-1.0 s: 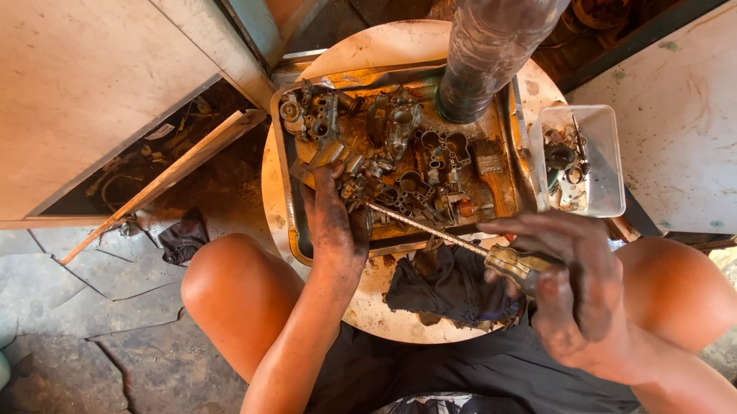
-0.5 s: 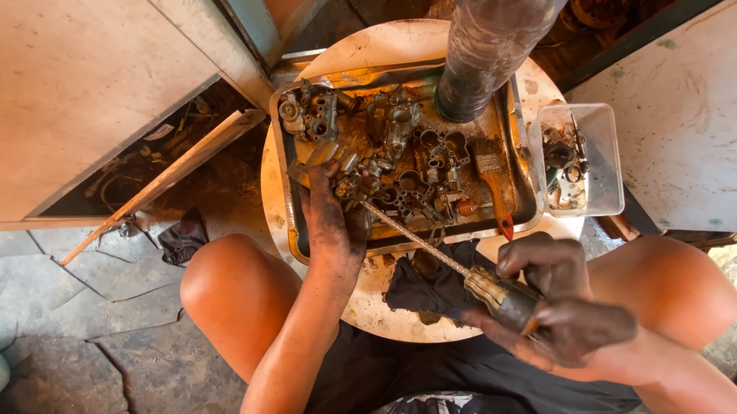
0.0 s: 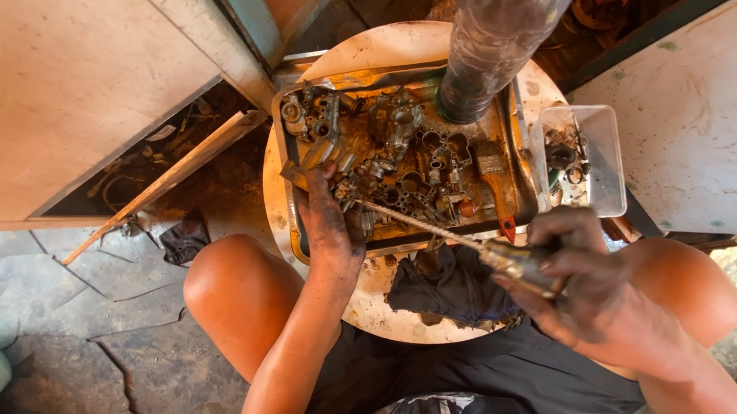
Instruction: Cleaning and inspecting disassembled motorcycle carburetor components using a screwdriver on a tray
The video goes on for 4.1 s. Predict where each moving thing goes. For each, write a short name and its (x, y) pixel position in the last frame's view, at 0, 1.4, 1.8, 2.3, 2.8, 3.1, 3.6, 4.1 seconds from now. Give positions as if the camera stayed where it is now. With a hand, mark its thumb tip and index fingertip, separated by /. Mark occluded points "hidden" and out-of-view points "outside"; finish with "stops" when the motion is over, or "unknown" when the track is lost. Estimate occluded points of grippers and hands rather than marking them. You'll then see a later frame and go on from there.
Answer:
long screwdriver with yellow-black handle: (466, 241) (471, 241) (472, 256) (467, 246) (460, 244) (454, 258) (460, 242) (405, 274)
metal carburetor body: (334, 171) (340, 171) (344, 175) (338, 172) (338, 171) (334, 171) (332, 171) (348, 156)
left hand: (319, 167)/(315, 162) (321, 171)/(301, 175) (335, 172)/(341, 169) (323, 168)/(328, 167) (328, 166)/(326, 162) (320, 169)/(326, 164) (313, 166)/(327, 168) (344, 147)/(325, 153)
right hand: (502, 291)/(547, 281) (526, 258)/(539, 232) (498, 304)/(576, 263) (502, 277)/(534, 270) (525, 263)/(509, 217) (490, 306)/(526, 299) (503, 286)/(534, 278) (420, 253)/(411, 222)

